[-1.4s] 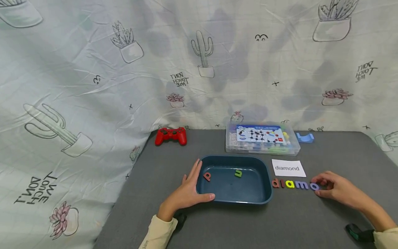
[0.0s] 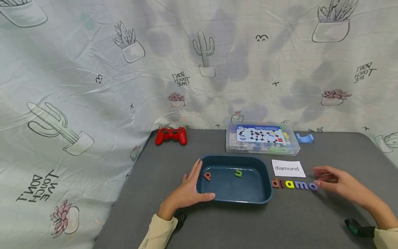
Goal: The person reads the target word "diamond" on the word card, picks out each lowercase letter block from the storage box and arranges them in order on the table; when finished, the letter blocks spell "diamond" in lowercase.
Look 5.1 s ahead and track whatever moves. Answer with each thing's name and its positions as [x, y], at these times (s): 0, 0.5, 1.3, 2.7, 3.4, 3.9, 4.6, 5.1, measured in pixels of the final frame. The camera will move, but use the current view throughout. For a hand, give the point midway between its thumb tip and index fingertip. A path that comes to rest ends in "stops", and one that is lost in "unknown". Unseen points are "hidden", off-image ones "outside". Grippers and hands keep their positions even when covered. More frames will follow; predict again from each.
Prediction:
green letter n block: [238, 173] [238, 173] [238, 173] [231, 180] [227, 184] stops
right hand: [314, 176] [301, 153] [250, 143] [224, 173] [220, 180] [219, 183] [223, 188] [223, 187]

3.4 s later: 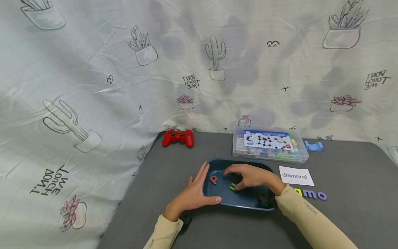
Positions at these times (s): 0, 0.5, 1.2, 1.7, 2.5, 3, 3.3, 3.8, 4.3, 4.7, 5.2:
green letter n block: [233, 187] [232, 187] [232, 186] [233, 186] [234, 178] [236, 171] [241, 169] [249, 166] [256, 163] [257, 167] [262, 167]
right hand: [227, 184] [226, 186] [230, 192] [230, 191] [230, 180] [233, 172] [237, 170] [246, 169] [252, 166] [254, 170] [258, 169]

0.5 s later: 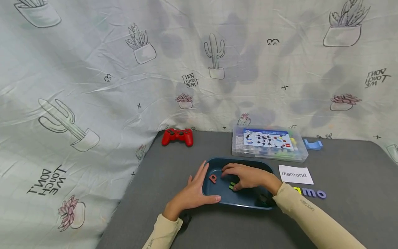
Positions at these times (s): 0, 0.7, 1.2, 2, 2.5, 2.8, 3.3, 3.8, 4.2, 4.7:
green letter n block: [232, 186] [232, 186] [232, 185] [233, 177] [236, 171] [240, 168] [248, 165] [255, 163] [257, 167] [262, 166]
right hand: [225, 185] [230, 191] [230, 190] [230, 179] [233, 171] [237, 169] [246, 168] [252, 165] [253, 169] [258, 168]

